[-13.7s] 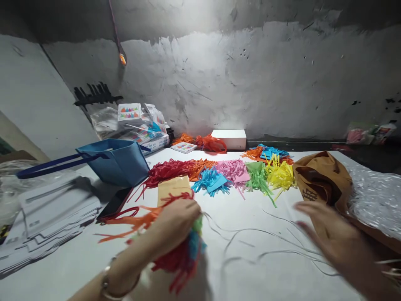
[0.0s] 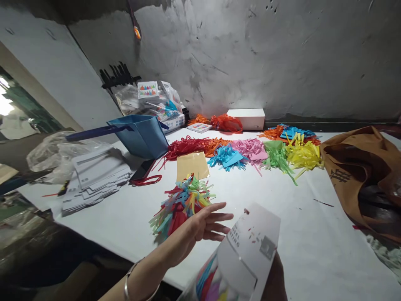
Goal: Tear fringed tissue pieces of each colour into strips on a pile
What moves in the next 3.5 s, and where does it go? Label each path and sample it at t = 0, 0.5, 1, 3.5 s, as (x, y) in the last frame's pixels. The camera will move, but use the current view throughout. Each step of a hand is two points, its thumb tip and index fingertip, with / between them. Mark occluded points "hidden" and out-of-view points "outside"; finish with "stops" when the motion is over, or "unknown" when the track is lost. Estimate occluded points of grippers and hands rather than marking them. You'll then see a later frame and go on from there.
white cardboard retail package: hidden (202, 262) (219, 266) (232, 269)
left hand: (197, 216)/(227, 206) (192, 233)/(208, 214) (191, 275)/(203, 267) (209, 261)/(220, 238)

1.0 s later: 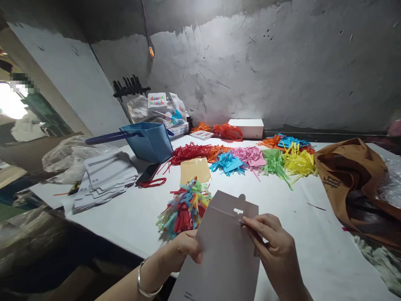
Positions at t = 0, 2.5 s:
white cardboard retail package: (221, 251) (232, 257)
left hand: (196, 259)/(207, 253) (212, 248)/(221, 232)
right hand: (249, 227)/(241, 220) outside/(83, 290)

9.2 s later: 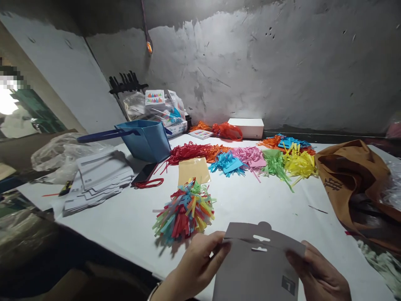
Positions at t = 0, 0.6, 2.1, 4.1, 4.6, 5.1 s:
white cardboard retail package: (258, 268) (259, 281) (253, 289) hidden hidden (117, 247)
tan sticker sheet: (194, 171) (194, 171) (194, 171) (187, 177) (179, 171) (203, 225)
left hand: (230, 249)/(234, 251) (233, 260)/(238, 265) (242, 242)/(252, 236) unknown

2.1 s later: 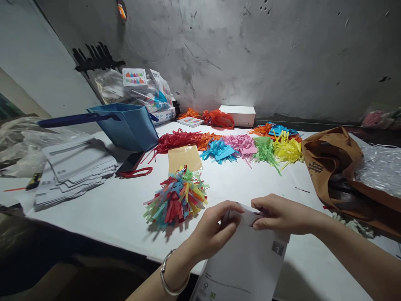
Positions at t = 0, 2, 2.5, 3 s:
white cardboard retail package: (244, 259) hidden hidden (99, 235)
tan sticker sheet: (184, 159) (176, 166) (167, 159) (197, 205)
right hand: (254, 227)/(266, 223) (175, 156)/(176, 152) (178, 145)/(179, 143) (218, 193)/(211, 196)

